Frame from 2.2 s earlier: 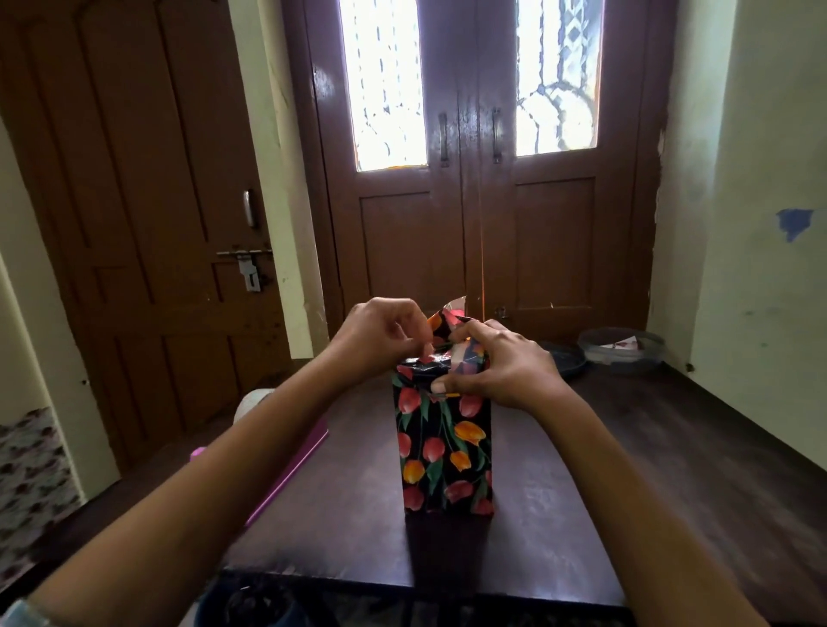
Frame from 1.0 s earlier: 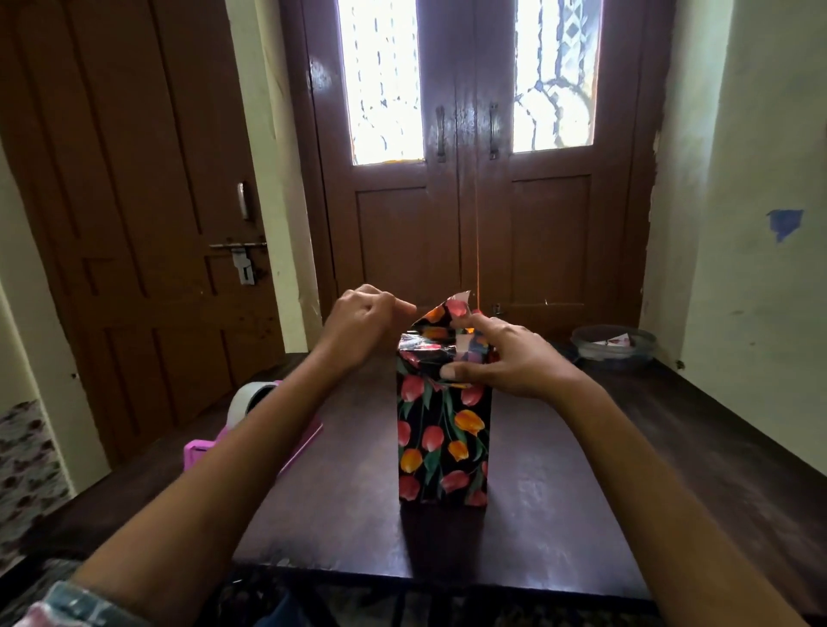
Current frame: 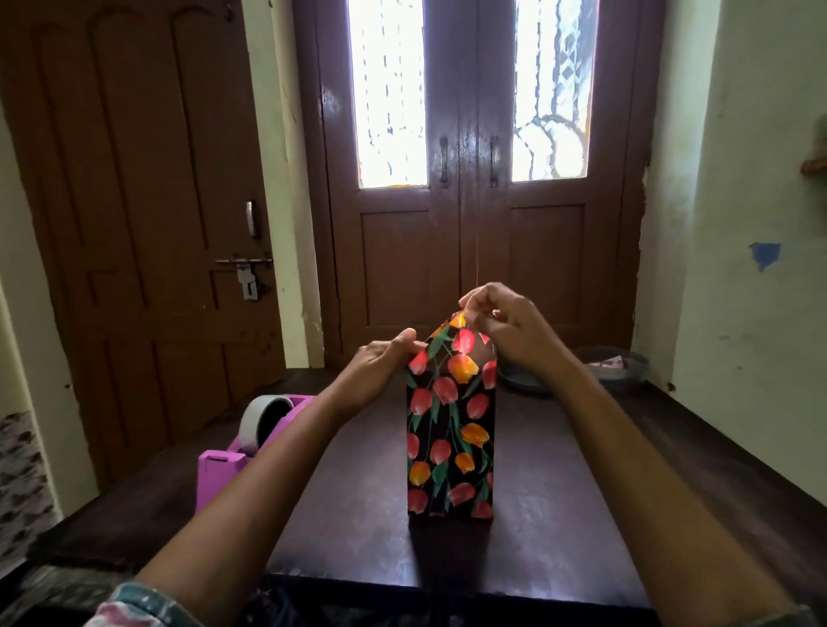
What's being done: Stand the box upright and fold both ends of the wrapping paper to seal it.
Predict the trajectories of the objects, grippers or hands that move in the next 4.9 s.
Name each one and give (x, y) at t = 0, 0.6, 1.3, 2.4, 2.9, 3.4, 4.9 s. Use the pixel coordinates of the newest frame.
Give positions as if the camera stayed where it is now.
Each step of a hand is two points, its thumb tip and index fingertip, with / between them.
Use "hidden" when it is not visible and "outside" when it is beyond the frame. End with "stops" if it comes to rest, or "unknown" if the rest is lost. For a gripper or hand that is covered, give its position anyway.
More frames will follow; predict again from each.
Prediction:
box wrapped in black tulip-print paper: (451, 433) (447, 433) (448, 433) (424, 467) (437, 424) stops
left hand: (417, 327)/(441, 352) (425, 344)/(432, 358) (454, 353)/(447, 332) (403, 352)/(398, 353) (414, 413)/(416, 329) (444, 319)/(447, 314) (423, 351)/(431, 336)
right hand: (464, 316)/(463, 318) (444, 375)/(486, 316) (445, 378)/(462, 322) (424, 381)/(419, 387) (433, 392)/(426, 362) (428, 394)/(427, 354) (439, 355)/(429, 332)

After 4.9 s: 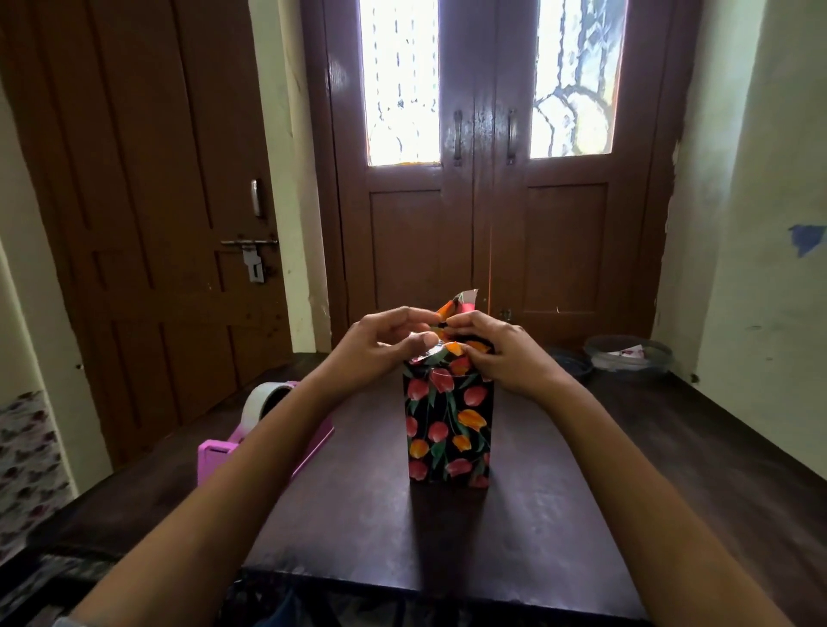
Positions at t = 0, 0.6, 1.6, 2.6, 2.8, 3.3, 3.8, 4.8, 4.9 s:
small piece of clear tape: hidden hidden hidden (219, 457) (207, 462) (390, 322) (453, 327) hidden hidden
left hand: (436, 340)/(444, 323) (420, 366)/(422, 365) (237, 399)/(239, 442) (222, 461)/(221, 476) (210, 463)/(201, 475) (388, 328)/(387, 335) (455, 318)/(447, 316) (428, 349)/(423, 339) (424, 348)/(419, 328)
right hand: (453, 344)/(442, 319) (440, 362)/(444, 319) (434, 364)/(436, 329) (435, 365)/(437, 328) (436, 366)/(436, 331) (439, 366)/(461, 283) (440, 362)/(475, 276) (433, 374)/(456, 295) (434, 371)/(472, 276)

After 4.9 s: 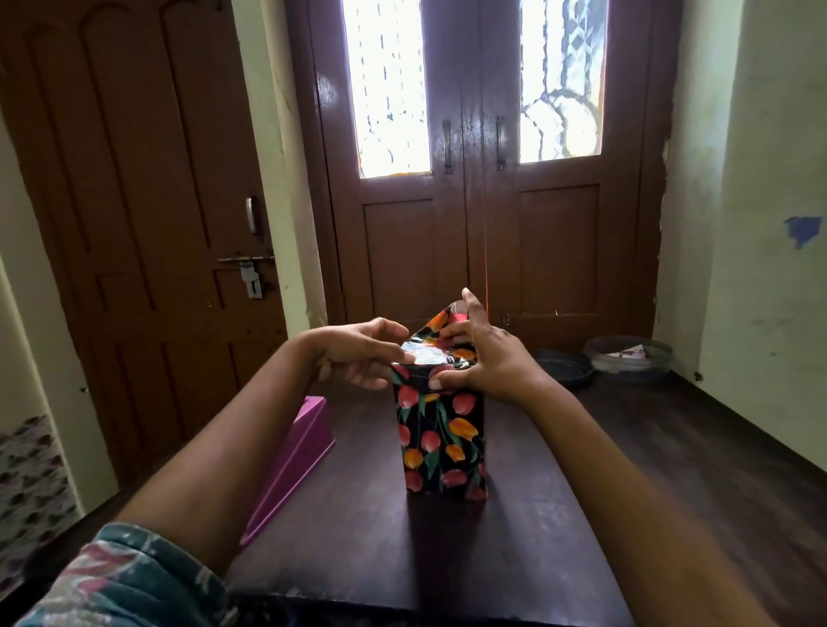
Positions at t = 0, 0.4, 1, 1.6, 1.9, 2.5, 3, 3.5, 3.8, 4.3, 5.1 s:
box wrapped in black tulip-print paper: (441, 425) (443, 425) (460, 415) (448, 443) (436, 444) (425, 450) (413, 450) (426, 444) (446, 445) stops
left hand: (414, 360)/(410, 339) (454, 337)/(435, 350) (429, 336)/(438, 329) (429, 395)/(416, 364) (416, 382)/(401, 318) (432, 307)/(430, 311) (412, 311)/(413, 316) (411, 355)/(405, 350) (454, 348)/(427, 325) (442, 352)/(434, 359) (425, 346)/(445, 352)
right hand: (424, 383)/(460, 285) (431, 376)/(474, 277) (443, 398)/(473, 318) (476, 327)/(464, 372) (427, 399)/(431, 339) (427, 388)/(438, 346) (404, 377)/(466, 314) (406, 409)/(425, 342) (441, 407)/(465, 345) (431, 379)/(446, 344) (440, 374)/(455, 318)

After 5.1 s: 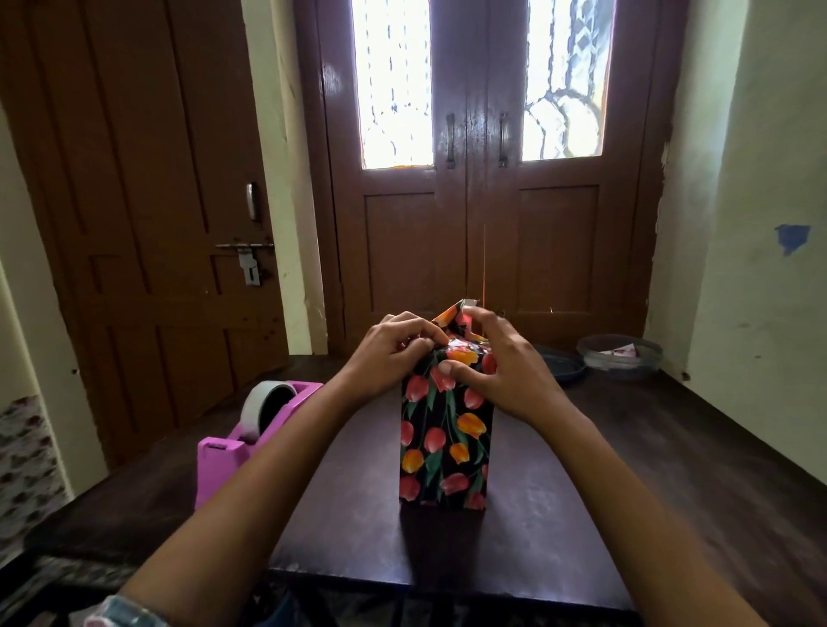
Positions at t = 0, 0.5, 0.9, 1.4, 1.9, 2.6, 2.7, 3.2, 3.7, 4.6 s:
small piece of clear tape: hidden hidden hidden hidden hidden (219, 453) (218, 453) (304, 364) (451, 314) hidden
left hand: (428, 335)/(447, 342) (345, 326)/(382, 340) (238, 392)/(232, 412) (218, 397)/(237, 427) (213, 424)/(215, 434) (220, 456)/(216, 473) (218, 452)/(212, 470) (295, 365)/(303, 381) (444, 315)/(441, 326) (440, 334)/(427, 365)
right hand: (442, 362)/(458, 309) (439, 358)/(447, 332) (429, 360)/(439, 332) (429, 360)/(441, 331) (431, 362)/(444, 333) (446, 334)/(452, 328) (443, 337)/(450, 330) (437, 342)/(442, 340) (436, 356)/(453, 328) (434, 353)/(470, 316)

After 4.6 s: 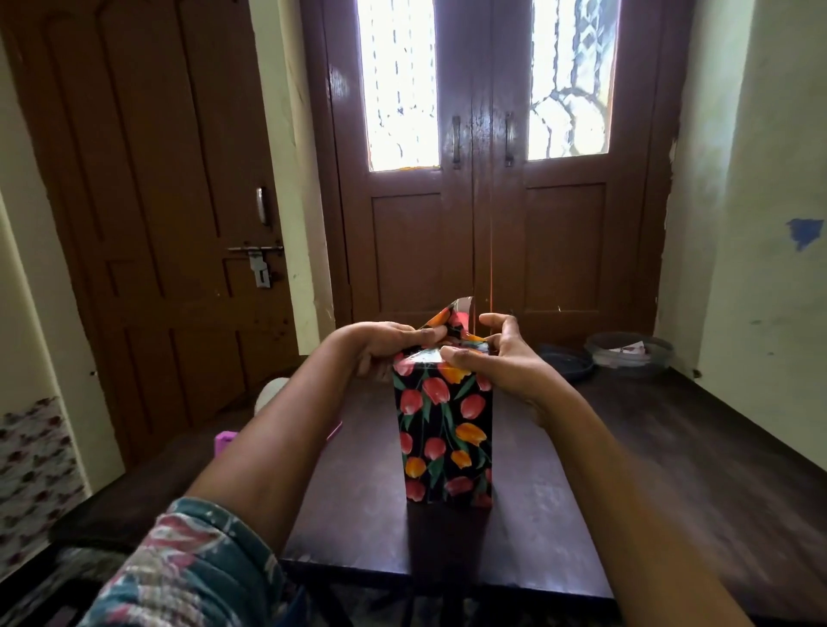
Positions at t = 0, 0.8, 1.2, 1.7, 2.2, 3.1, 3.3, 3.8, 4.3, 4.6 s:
box wrapped in black tulip-print paper: (445, 428) (444, 425) (440, 425) (467, 414) (459, 425) (456, 422) (457, 423) (455, 421) (447, 428) (439, 429)
left hand: (446, 330)/(434, 361) (428, 334)/(420, 351) (432, 314)/(424, 340) (426, 352)/(416, 319) (437, 344)/(444, 348) (429, 274)/(429, 305) (427, 331)/(431, 336) (422, 326)/(428, 336) (431, 311)/(437, 327) (410, 307)/(406, 307)
right hand: (440, 348)/(475, 312) (461, 322)/(488, 317) (394, 395)/(465, 334) (500, 359)/(468, 335) (460, 368)/(454, 344) (465, 327)/(446, 337) (468, 321)/(448, 330) (455, 298)/(454, 309) (456, 299)/(457, 301) (448, 304)/(446, 308)

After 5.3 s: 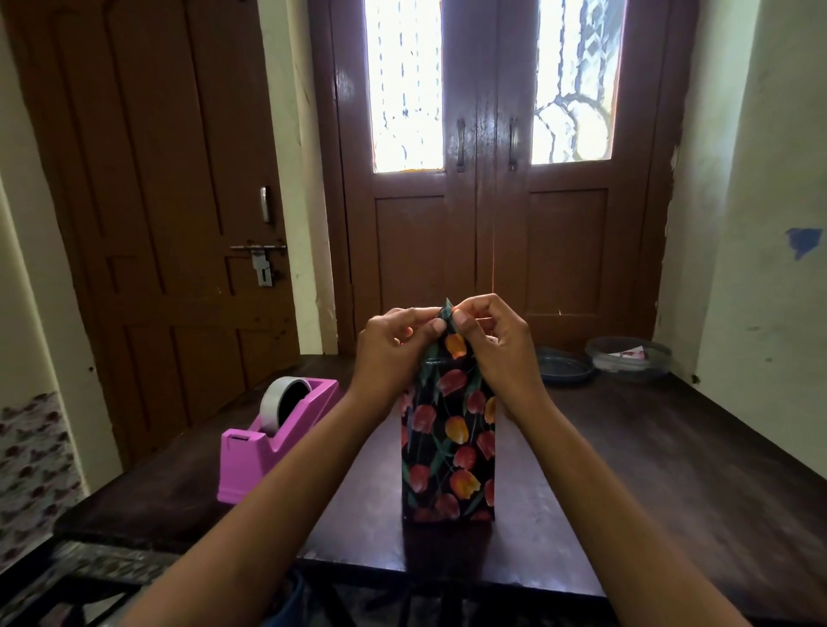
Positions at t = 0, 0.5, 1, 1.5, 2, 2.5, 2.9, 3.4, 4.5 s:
left hand: (440, 316)/(445, 306) (438, 322)/(448, 321) (440, 308)/(441, 304) (443, 302)/(441, 312) (431, 322)/(428, 330) (438, 342)/(421, 337) (441, 346)/(419, 342) (437, 351)/(435, 362) (256, 415)/(255, 436)
right hand: (456, 307)/(454, 313) (451, 303)/(447, 306) (452, 299)/(459, 288) (440, 314)/(436, 325) (437, 365)/(455, 334) (441, 378)/(462, 335) (463, 354)/(465, 351) (434, 353)/(436, 339) (423, 366)/(442, 340)

